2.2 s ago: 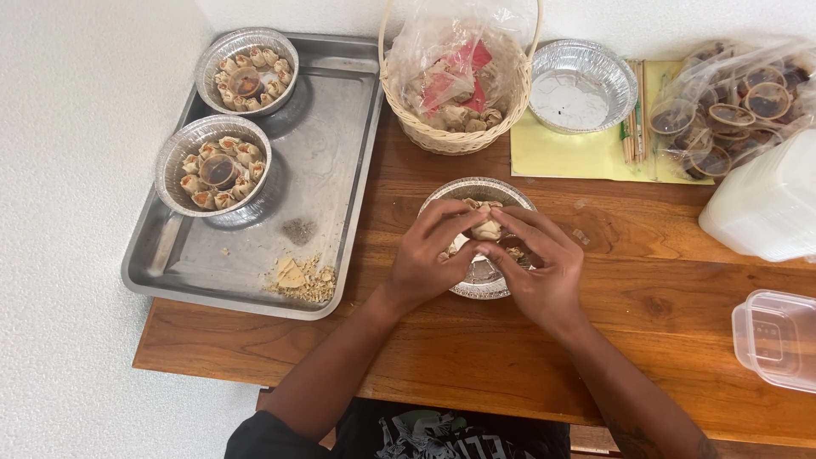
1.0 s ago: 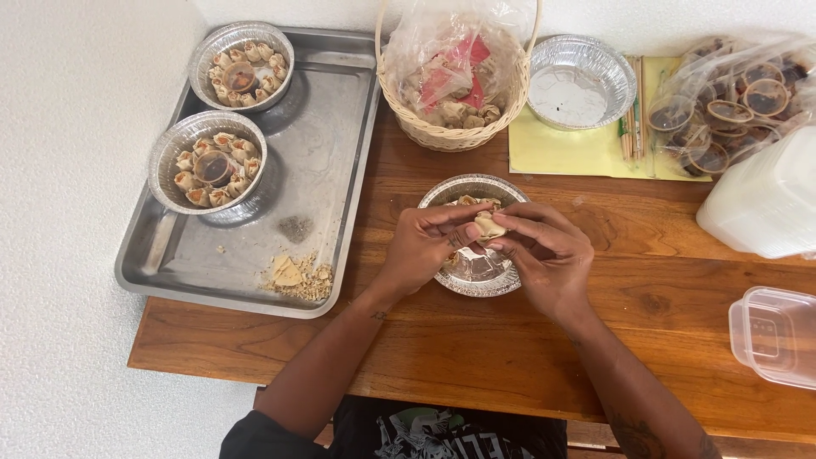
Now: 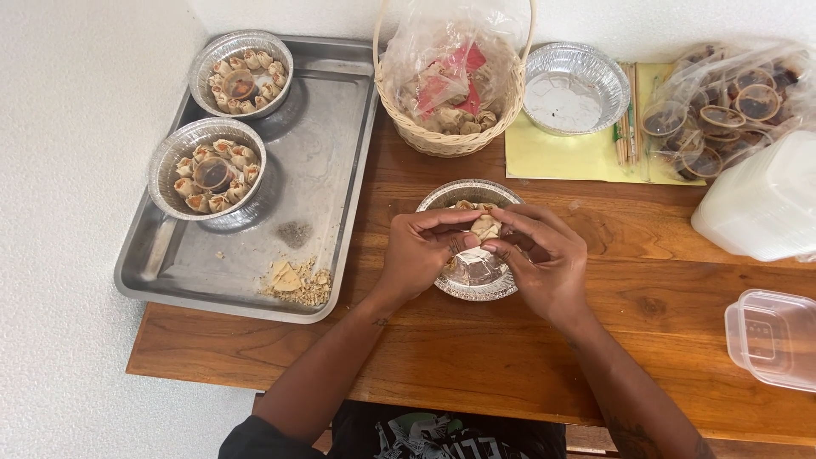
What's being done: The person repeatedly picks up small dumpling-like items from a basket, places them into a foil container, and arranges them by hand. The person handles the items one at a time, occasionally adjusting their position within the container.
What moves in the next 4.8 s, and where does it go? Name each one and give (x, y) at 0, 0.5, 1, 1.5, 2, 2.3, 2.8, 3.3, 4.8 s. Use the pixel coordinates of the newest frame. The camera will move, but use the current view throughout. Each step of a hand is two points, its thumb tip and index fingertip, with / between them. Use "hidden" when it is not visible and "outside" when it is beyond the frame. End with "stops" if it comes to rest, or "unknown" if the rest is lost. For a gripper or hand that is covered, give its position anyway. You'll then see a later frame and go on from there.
left hand: (482, 242)/(478, 210) (482, 245)/(475, 208) (480, 239)/(476, 207) (484, 245)/(480, 213) (481, 241)/(474, 203) (481, 247)/(467, 183) (479, 246)/(460, 179) stops
right hand: (487, 240)/(497, 212) (486, 240)/(496, 216) (483, 240)/(487, 222) (482, 242)/(483, 228) (479, 245)/(487, 218) (482, 245)/(490, 219) (481, 247)/(487, 217) (479, 244)/(485, 222) (478, 247)/(484, 224)

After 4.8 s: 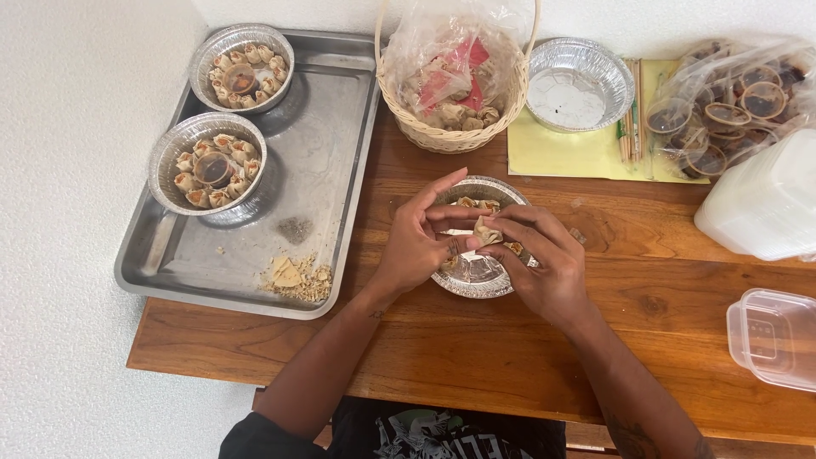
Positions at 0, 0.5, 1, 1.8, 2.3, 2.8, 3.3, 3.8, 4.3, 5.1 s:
pleated dumpling with orange topping: (488, 232) (484, 230) (483, 235) (496, 227) (477, 261) (469, 269) (466, 272) (471, 271) (482, 270) (493, 266)
left hand: (484, 246)/(466, 169) (482, 245)/(471, 185) (483, 245)/(475, 189) (476, 227)/(461, 174) (462, 217)/(459, 197) (460, 217)/(462, 201) (459, 216)/(462, 203) (456, 214)/(460, 202) (447, 214)/(461, 205) (457, 269)/(466, 251)
right hand: (480, 243)/(486, 220) (485, 241)/(492, 218) (495, 239)/(498, 225) (480, 245)/(494, 209) (482, 279)/(471, 249) (475, 279)/(464, 259) (476, 275)/(461, 266) (488, 248)/(475, 236) (473, 276)/(474, 253) (484, 271)/(484, 248)

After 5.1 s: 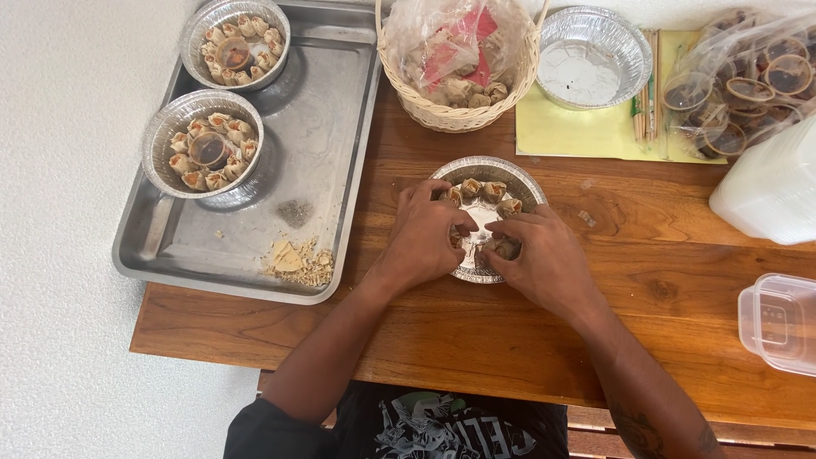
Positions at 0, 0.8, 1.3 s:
left hand: (461, 253)/(470, 235) (470, 196)/(470, 189) (466, 213)/(473, 186)
right hand: (489, 256)/(489, 232) (494, 224)/(496, 223) (549, 205)/(522, 207)

